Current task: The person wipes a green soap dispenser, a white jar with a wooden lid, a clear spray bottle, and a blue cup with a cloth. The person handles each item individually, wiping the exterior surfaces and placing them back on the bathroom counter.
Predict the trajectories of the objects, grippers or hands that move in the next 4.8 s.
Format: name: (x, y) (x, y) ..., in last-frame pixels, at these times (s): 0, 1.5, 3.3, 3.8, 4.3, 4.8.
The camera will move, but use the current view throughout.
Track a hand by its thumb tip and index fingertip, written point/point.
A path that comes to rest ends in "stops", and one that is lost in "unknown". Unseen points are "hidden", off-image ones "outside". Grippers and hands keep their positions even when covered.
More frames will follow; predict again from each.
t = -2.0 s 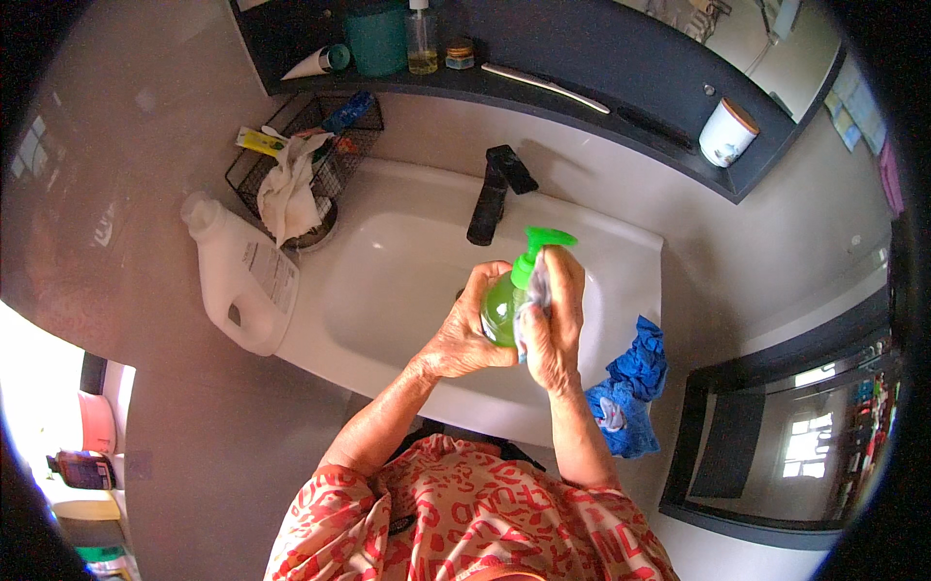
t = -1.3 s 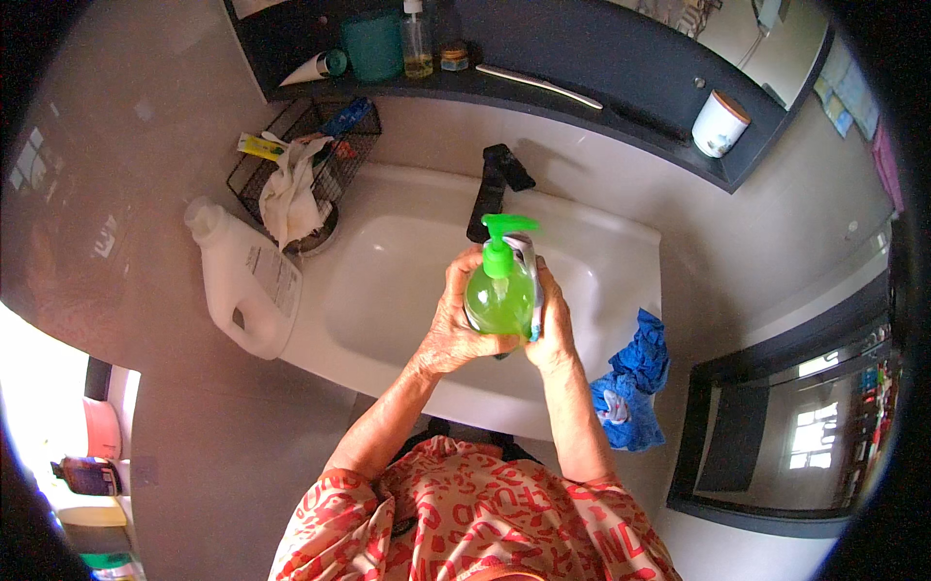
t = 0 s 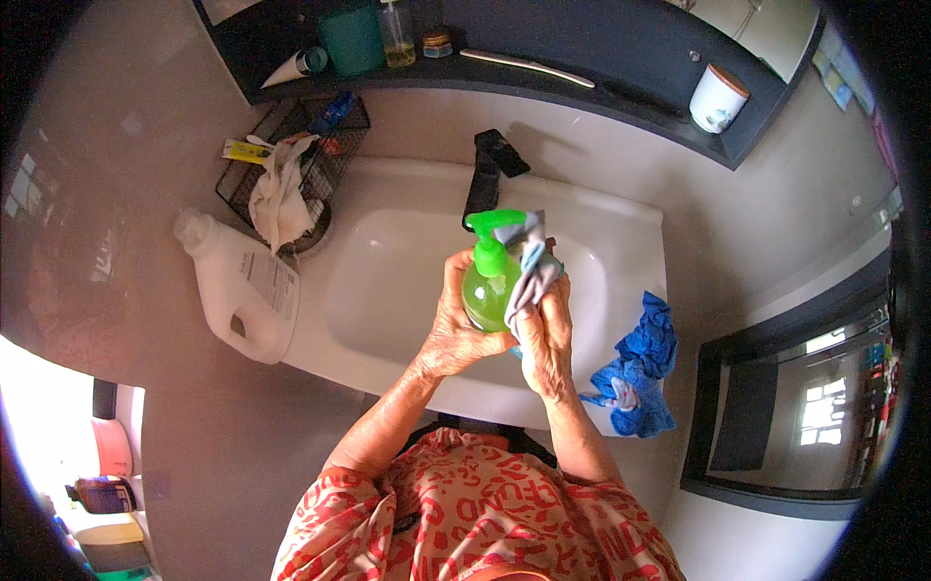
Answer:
green soap dispenser: (492, 283) (490, 313) (457, 274) (483, 278) (566, 210) (645, 93)
gray patterned cloth: (532, 269) (512, 300) (525, 294) (518, 307) (550, 330) (595, 317)
left hand: (523, 334)/(489, 255) (516, 354)/(482, 286) (483, 291)/(440, 246) (520, 305)/(456, 249) (595, 251)/(547, 177) (670, 134)/(621, 66)
right hand: (524, 301)/(529, 259) (515, 282)/(496, 255) (525, 290)/(518, 270) (541, 284)/(510, 272) (581, 289)/(546, 297) (621, 291)/(593, 295)

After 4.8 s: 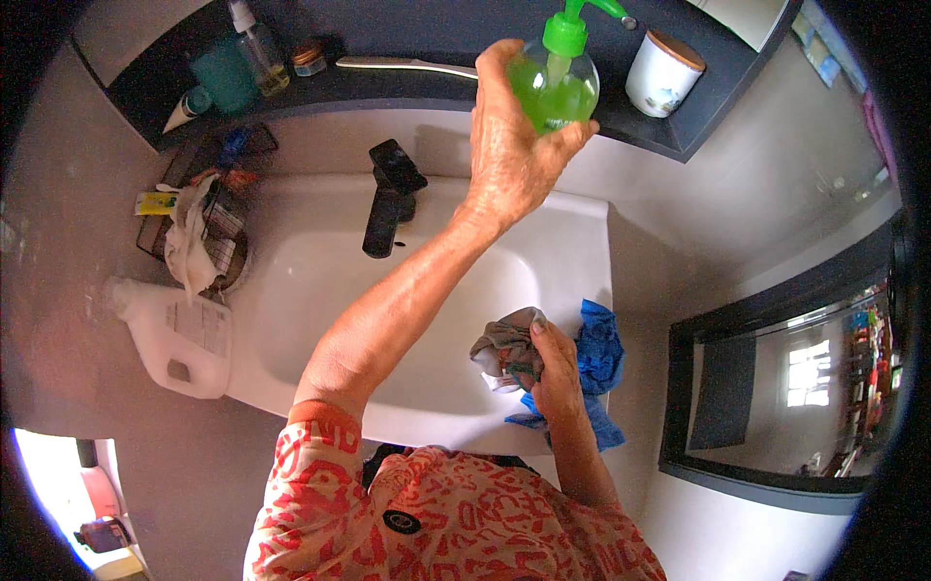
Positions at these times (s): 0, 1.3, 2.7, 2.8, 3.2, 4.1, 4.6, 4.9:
green soap dispenser: (554, 78) (547, 51) stops
white jar with wooden lid: (663, 74) (666, 65) (459, 333) (455, 334) (404, 326) (414, 380) (427, 384) (431, 384)
gray patterned cloth: (509, 350) (557, 380) (480, 269) (479, 269) (429, 352) (417, 370) (435, 361) (434, 366)
left hand: (592, 129)/(516, 48) (676, 114)/(633, 66) (467, 359)/(434, 290) (467, 364)/(426, 290) (440, 356)/(409, 293) (453, 418)/(440, 319) (464, 421)/(447, 329) (465, 421)/(444, 328)
right hand: (538, 321)/(509, 323) (567, 377)/(566, 351) (517, 292)/(495, 253) (515, 292)/(496, 248) (438, 424)/(423, 356) (429, 398)/(419, 372) (448, 380)/(438, 361) (444, 375)/(436, 358)

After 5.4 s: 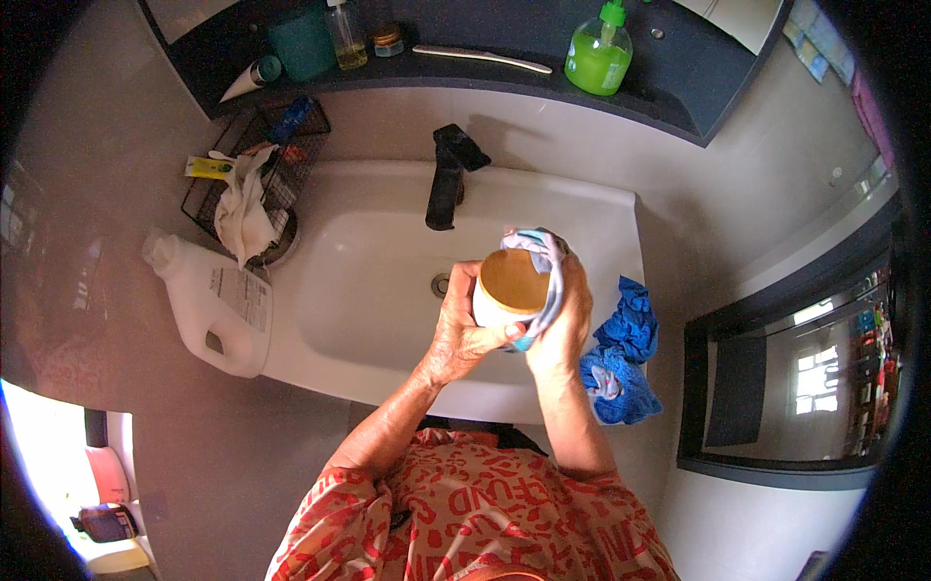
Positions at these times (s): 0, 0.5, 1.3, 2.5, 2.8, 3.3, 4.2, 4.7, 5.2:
white jar with wooden lid: (511, 295) (505, 285) (483, 269) (488, 266) (478, 278) (497, 296) (480, 255) (485, 272) (489, 274)
gray patterned cloth: (544, 276) (544, 286) (508, 286) (527, 286) (505, 293) (529, 282) (517, 294) (528, 292) (531, 295)
left hand: (528, 331)/(494, 267) (496, 309)/(489, 249) (481, 290)/(483, 237) (487, 278)/(455, 230) (497, 302)/(472, 236) (519, 327)/(481, 231) (500, 286)/(434, 221) (509, 300)/(460, 233) (503, 300)/(460, 234)
right hand: (565, 267)/(547, 241) (539, 291)/(552, 249) (507, 296)/(523, 258) (550, 272)/(538, 256) (502, 309)/(520, 266) (544, 248)/(509, 237) (549, 271)/(529, 244) (559, 278)/(525, 256) (547, 281)/(520, 257)

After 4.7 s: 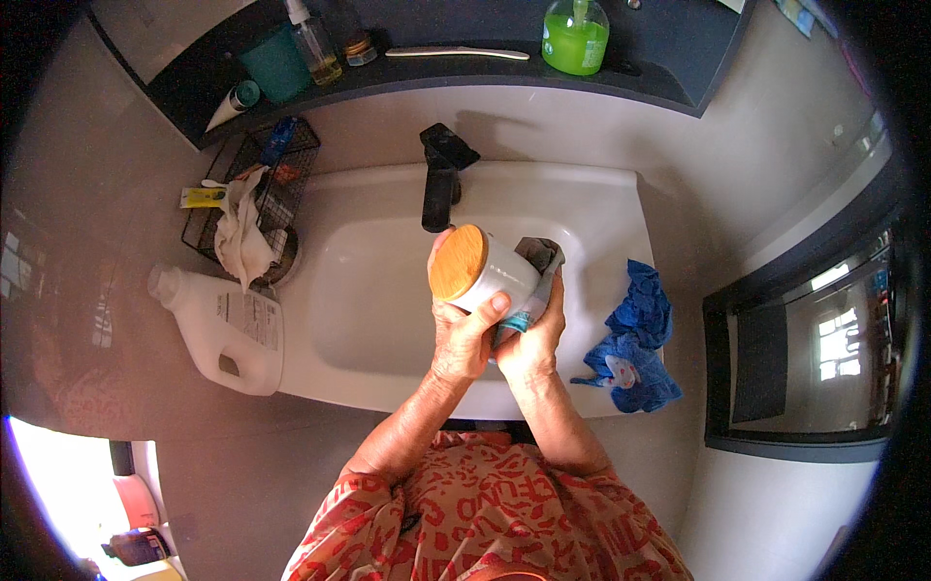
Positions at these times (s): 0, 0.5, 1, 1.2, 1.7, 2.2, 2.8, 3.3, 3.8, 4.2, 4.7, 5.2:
white jar with wooden lid: (482, 273) (486, 274) (475, 271) (478, 271) (462, 280) (461, 283) (491, 300) (471, 282) (479, 294) (460, 279) (500, 311) (494, 327)
gray patterned cloth: (531, 288) (534, 290) (514, 313) (516, 315) (498, 292) (486, 285) (505, 251) (511, 284) (507, 359) (518, 315) (536, 290) (490, 318)
left hand: (507, 299)/(455, 235) (501, 300)/(454, 236) (506, 294)/(437, 239) (510, 289)/(431, 237) (483, 309)/(461, 245) (517, 318)/(480, 252) (521, 343)/(481, 261) (493, 313)/(463, 237) (510, 325)/(463, 247) (485, 297)/(441, 241) (526, 347)/(500, 274) (532, 354)/(507, 292)
right hand: (561, 271)/(525, 250) (550, 275)/(519, 252) (552, 291)/(513, 274) (540, 297)/(512, 298) (505, 308)/(517, 272) (491, 325)/(490, 282) (538, 258)/(505, 255) (525, 311)/(519, 268) (538, 283)/(501, 285) (520, 318)/(518, 314) (533, 295)/(540, 271) (497, 362)/(496, 333)

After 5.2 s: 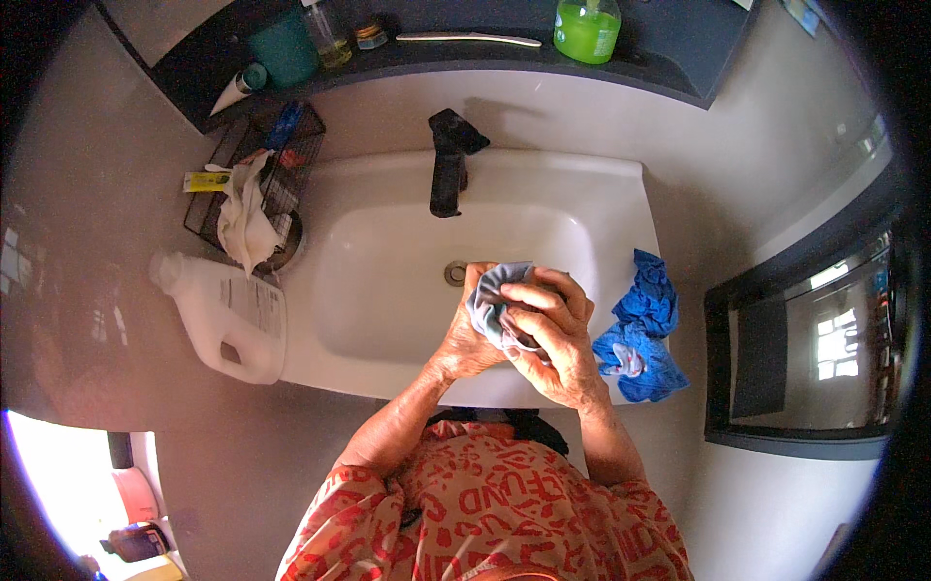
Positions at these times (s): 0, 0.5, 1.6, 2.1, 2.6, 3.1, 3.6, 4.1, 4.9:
white jar with wooden lid: (502, 312) (510, 319) (482, 274) (499, 290) (498, 297) (499, 291) (505, 280) (486, 284) (485, 285)
gray patterned cloth: (500, 302) (502, 302) (513, 285) (529, 262) (527, 264) (538, 286) (538, 262) (518, 281) (509, 351)
left hand: (541, 340)/(516, 277) (546, 346)/(520, 270) (488, 293)/(466, 230) (512, 311)/(481, 243) (516, 326)/(483, 252) (505, 303)/(486, 241) (515, 298)/(491, 234) (520, 323)/(483, 238) (505, 303)/(474, 237)
right hand: (507, 347)/(506, 317) (511, 305)/(516, 285) (526, 304)/(519, 286) (542, 276)/(537, 247) (552, 275)/(535, 249) (547, 287)/(536, 264) (548, 277)/(551, 242) (525, 298)/(532, 256) (541, 293)/(517, 282)

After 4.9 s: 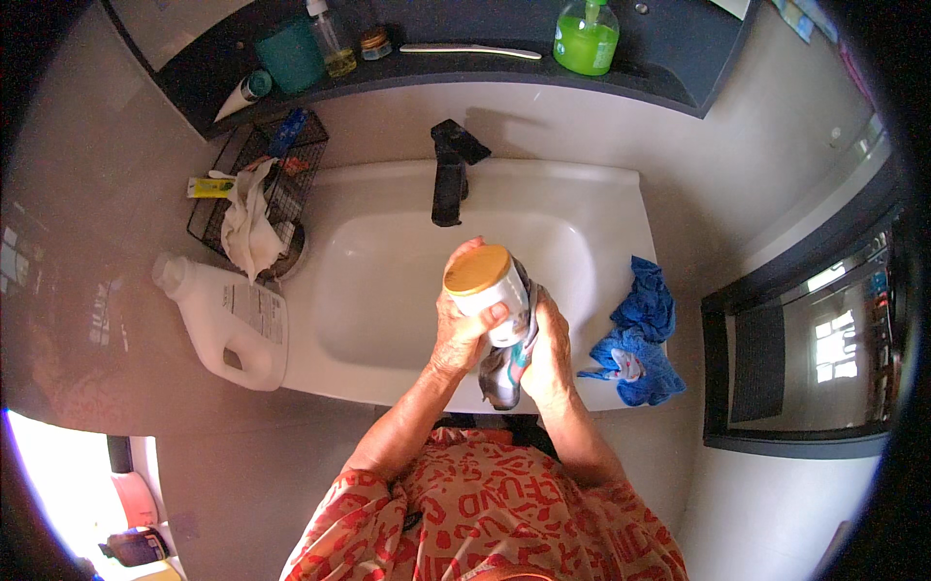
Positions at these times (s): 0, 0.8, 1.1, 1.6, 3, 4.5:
white jar with wooden lid: (487, 292) (505, 297) (513, 315) hidden (492, 295) (489, 274)
gray patterned cloth: (511, 356) (530, 303) (525, 291) (507, 308) (532, 282) (513, 335)
left hand: (507, 309)/(477, 245) (536, 330)/(493, 274) (539, 343)/(506, 285) (534, 341)/(513, 288) (505, 306)/(497, 262) (511, 296)/(479, 251)
right hand: (542, 299)/(518, 289) (521, 325)/(527, 291) (526, 314)/(519, 284) (505, 320)/(510, 302) (534, 276)/(541, 257) (541, 289)/(512, 282)

